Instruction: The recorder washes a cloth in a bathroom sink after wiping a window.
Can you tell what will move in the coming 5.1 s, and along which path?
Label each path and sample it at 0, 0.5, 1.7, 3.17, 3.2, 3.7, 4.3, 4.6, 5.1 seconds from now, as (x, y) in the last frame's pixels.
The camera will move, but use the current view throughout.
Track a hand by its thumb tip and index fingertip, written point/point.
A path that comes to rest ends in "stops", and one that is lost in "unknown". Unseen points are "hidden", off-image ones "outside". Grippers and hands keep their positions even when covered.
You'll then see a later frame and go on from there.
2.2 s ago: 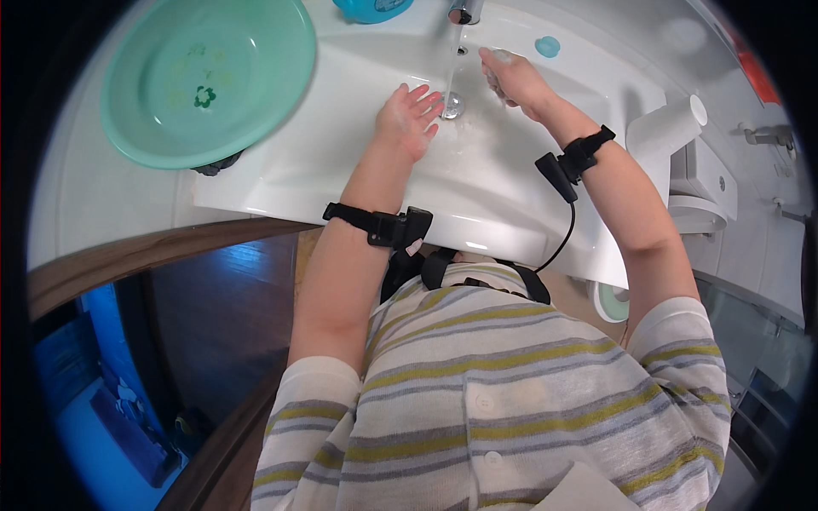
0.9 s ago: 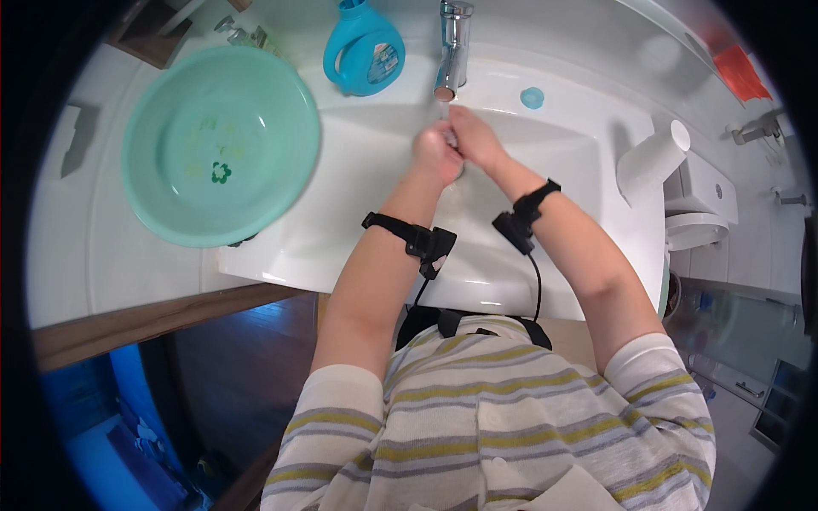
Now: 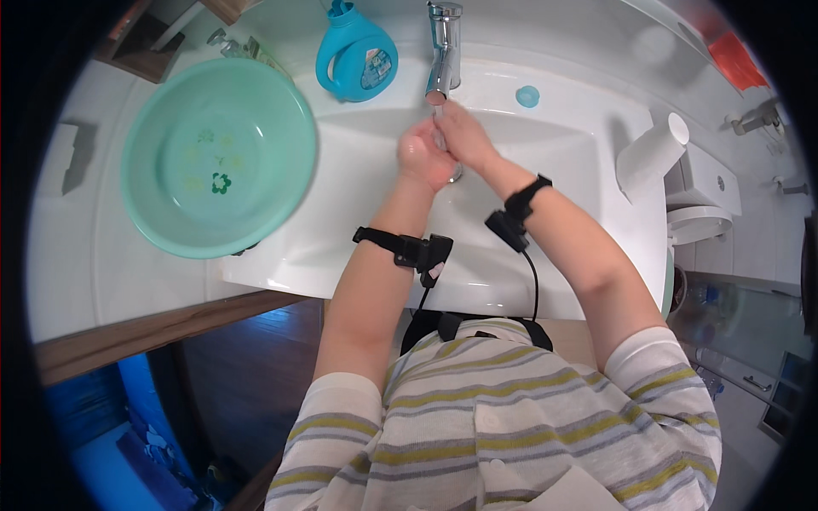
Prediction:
small pale purple cloth: (441, 138) (422, 136) (434, 139) (459, 148) (457, 147) (442, 155) (439, 152) (446, 146) (431, 133)
left hand: (420, 114)/(444, 108) (403, 114)/(427, 109) (425, 134)/(443, 127) (447, 144)/(450, 146) (449, 143)/(450, 145) (430, 136)/(427, 135) (430, 133)/(439, 132) (420, 135)/(422, 135) (398, 121)/(410, 115)
right hand: (435, 118)/(431, 110) (427, 137)/(418, 119) (425, 136)/(419, 124) (458, 123)/(449, 130) (458, 123)/(446, 126) (461, 126)/(458, 125) (449, 138)/(452, 114) (471, 133)/(469, 105) (463, 142)/(455, 126)

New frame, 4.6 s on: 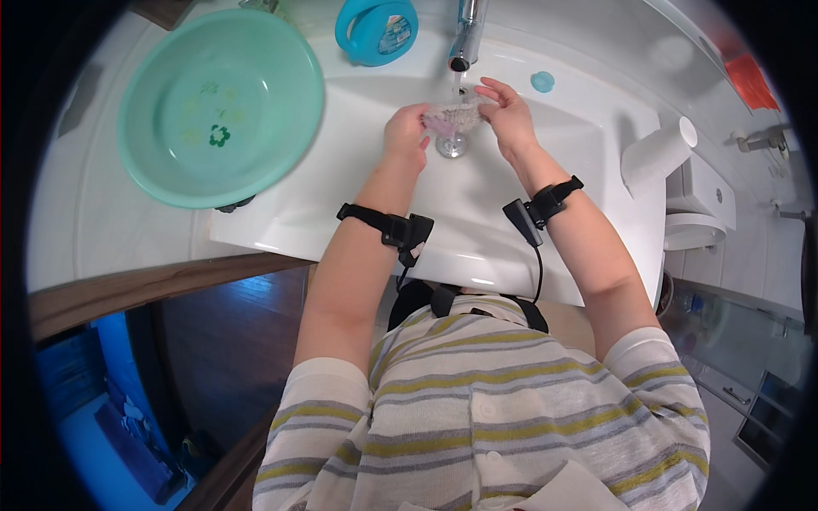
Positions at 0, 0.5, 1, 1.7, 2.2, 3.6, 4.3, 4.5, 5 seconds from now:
small pale purple cloth: (452, 119) (439, 104) (438, 113) (447, 118) (453, 122) hidden (521, 134) (529, 135) (509, 128)
left hand: (427, 105)/(429, 106) (407, 87)/(420, 84) (402, 90)/(420, 88) (442, 93)/(464, 93) (445, 93)/(473, 92) (424, 89)/(461, 90) (407, 136)/(427, 136) (409, 137)/(429, 136) (427, 131)/(433, 132)
right hand: (479, 108)/(480, 82) (470, 116)/(464, 101) (456, 102)/(441, 90) (434, 87)/(435, 82) (450, 83)/(446, 78) (446, 106)/(439, 92) (511, 102)/(519, 127) (522, 101)/(529, 127) (509, 101)/(501, 112)

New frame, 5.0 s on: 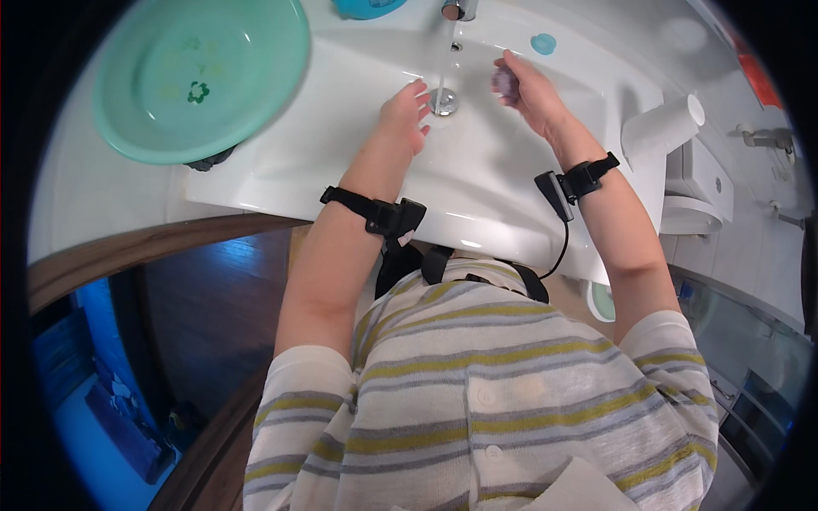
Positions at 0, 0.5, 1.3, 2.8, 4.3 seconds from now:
small pale purple cloth: (506, 84) (458, 72) (459, 53) hidden hidden
left hand: (418, 83)/(424, 86) (441, 67)/(435, 66) (428, 33)/(428, 33) (460, 49)/(483, 56) (424, 41)/(437, 34)
right hand: (508, 58)/(498, 69) (474, 71)/(469, 57) (503, 38)/(494, 32) (453, 35)/(447, 30) (421, 53)/(413, 44)

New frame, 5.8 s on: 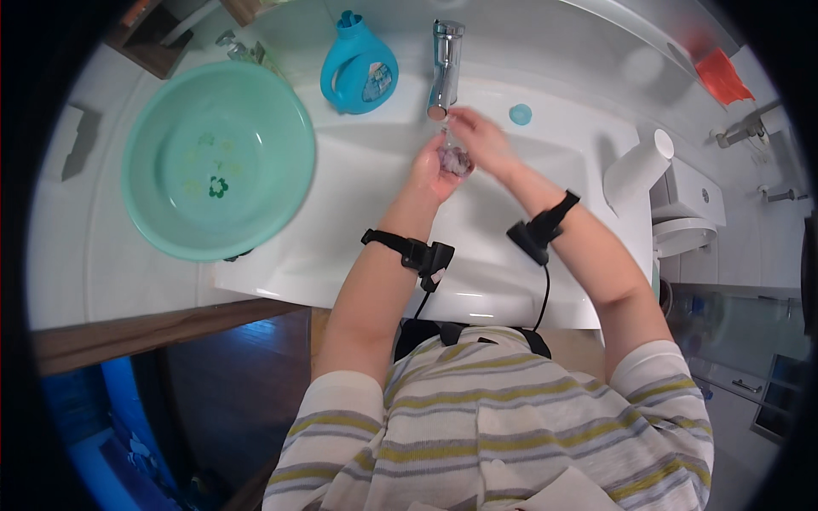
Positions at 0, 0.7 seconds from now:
small pale purple cloth: (454, 158) (416, 177)
left hand: (435, 132)/(455, 132) (397, 160)/(410, 159)
right hand: (451, 120)/(449, 112) (469, 64)/(460, 48)

